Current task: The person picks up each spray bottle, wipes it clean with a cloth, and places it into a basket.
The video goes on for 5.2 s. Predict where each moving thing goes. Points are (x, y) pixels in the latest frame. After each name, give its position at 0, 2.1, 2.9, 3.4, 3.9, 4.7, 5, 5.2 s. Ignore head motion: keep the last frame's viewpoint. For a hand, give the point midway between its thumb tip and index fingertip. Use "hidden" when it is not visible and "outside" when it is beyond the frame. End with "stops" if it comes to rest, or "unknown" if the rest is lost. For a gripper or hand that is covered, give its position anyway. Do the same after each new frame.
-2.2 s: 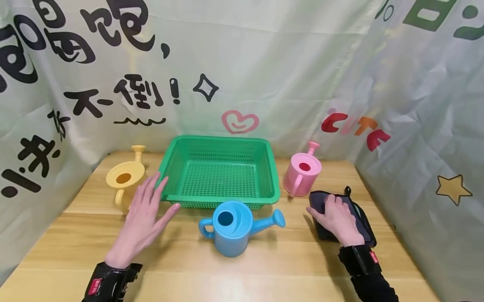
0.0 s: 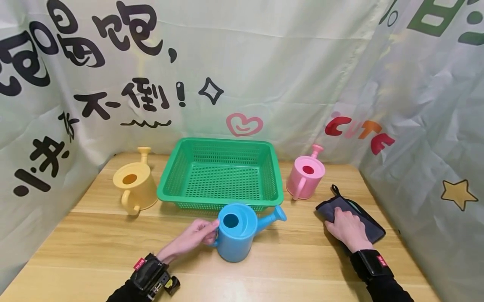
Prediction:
blue watering can: (237, 232) (231, 196) (233, 186) (240, 181) (251, 185) (244, 174) stops
dark gray folded cloth: (351, 220) (353, 198) (325, 195) (293, 188) (285, 189) (270, 191) (274, 187) (281, 179)
left hand: (213, 234) (205, 204) (210, 199) (220, 196) (229, 199) (239, 202) stops
right hand: (337, 220) (371, 197) (349, 191) (310, 183) unknown

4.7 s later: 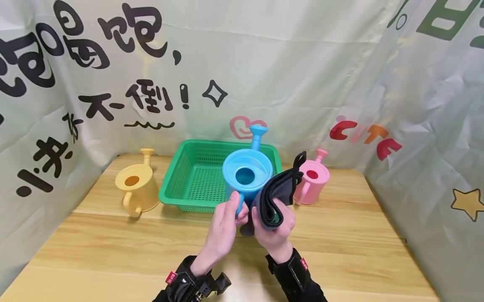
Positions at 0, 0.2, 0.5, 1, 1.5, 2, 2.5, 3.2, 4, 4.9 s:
blue watering can: (247, 178) (247, 178) (248, 181) (252, 184) (243, 182) (238, 181) (237, 180) (242, 183) (229, 178) (243, 187)
dark gray folded cloth: (274, 197) (278, 193) (285, 185) (284, 184) (271, 183) (267, 187) (267, 182) (270, 181) (262, 187) (277, 188)
left hand: (242, 207) (242, 208) (241, 207) (240, 208) (233, 202) (228, 197) (221, 196) (226, 198) (215, 193) (226, 202)
right hand: (264, 207) (274, 196) (282, 184) (279, 186) (262, 197) (256, 203) (264, 191) (264, 190) (252, 207) (276, 190)

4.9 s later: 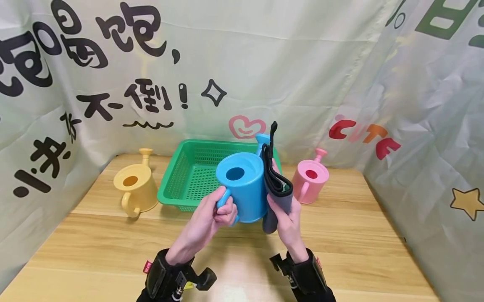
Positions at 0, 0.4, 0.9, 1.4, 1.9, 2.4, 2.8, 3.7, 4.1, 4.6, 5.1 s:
blue watering can: (243, 186) (243, 184) (229, 174) (226, 174) (239, 176) (252, 181) (252, 180) (255, 181) (246, 176) (234, 177) (227, 174)
dark gray folded cloth: (277, 187) (272, 179) (261, 186) (259, 185) (274, 187) (287, 190) (284, 192) (289, 191) (281, 192) (266, 185) (261, 187)
left hand: (226, 201) (229, 202) (223, 193) (211, 193) (228, 206) (243, 218) (245, 220) (249, 222) (234, 214) (212, 196) (213, 191)
right hand: (275, 189) (268, 188) (250, 203) (255, 198) (272, 188) (289, 181) (284, 185) (292, 183) (285, 189) (255, 197) (249, 203)

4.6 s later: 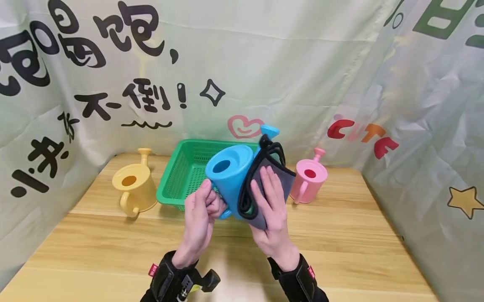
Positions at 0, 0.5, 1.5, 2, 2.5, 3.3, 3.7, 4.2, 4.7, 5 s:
blue watering can: (233, 177) (226, 174) (226, 176) (231, 182) (222, 177) (225, 174) (233, 183) (225, 174) stops
dark gray folded cloth: (265, 185) (259, 187) (258, 187) (260, 185) (258, 188) (259, 188) (260, 184) (258, 185) stops
left hand: (210, 196) (212, 191) (211, 192) (214, 193) (213, 190) (221, 194) (220, 196) (212, 192) (205, 190) (203, 189)
right hand: (254, 197) (248, 203) (248, 202) (252, 197) (246, 205) (246, 203) (253, 195) (252, 200) stops

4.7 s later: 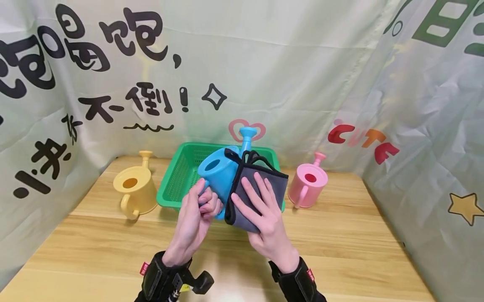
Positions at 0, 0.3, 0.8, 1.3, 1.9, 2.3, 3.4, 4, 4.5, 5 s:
blue watering can: (222, 176) (225, 177) (222, 176) (223, 175) (248, 188) (245, 186) (242, 185) (228, 176) (238, 181) (232, 181)
dark gray folded cloth: (256, 191) (255, 190) (255, 190) (255, 189) (281, 196) (276, 196) (272, 196) (255, 201) (268, 202) (265, 203)
left hand: (206, 193) (204, 192) (198, 190) (206, 194) (237, 212) (235, 210) (230, 209) (219, 203) (226, 210) (217, 212)
right hand: (249, 207) (251, 204) (252, 204) (253, 200) (286, 182) (273, 192) (269, 194) (255, 198) (271, 194) (272, 194)

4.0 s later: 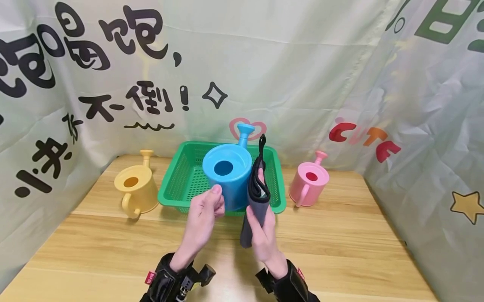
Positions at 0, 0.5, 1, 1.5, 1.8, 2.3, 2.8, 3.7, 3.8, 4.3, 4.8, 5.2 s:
blue watering can: (228, 175) (239, 180) (233, 180) (227, 185) (222, 187) (222, 189) (226, 192) (232, 203) (232, 204) (228, 206) (217, 210) (220, 211)
dark gray folded cloth: (256, 200) (269, 201) (266, 202) (270, 204) (269, 204) (270, 205) (272, 206) (283, 210) (287, 199) (254, 193) (241, 191) (246, 193)
left hand: (220, 202) (226, 209) (218, 211) (219, 214) (221, 219) (226, 224) (231, 226) (237, 233) (237, 233) (234, 232) (221, 230) (222, 232)
right hand: (256, 197) (272, 193) (273, 193) (277, 191) (276, 189) (277, 187) (279, 189) (286, 190) (291, 180) (239, 189) (225, 190) (231, 195)

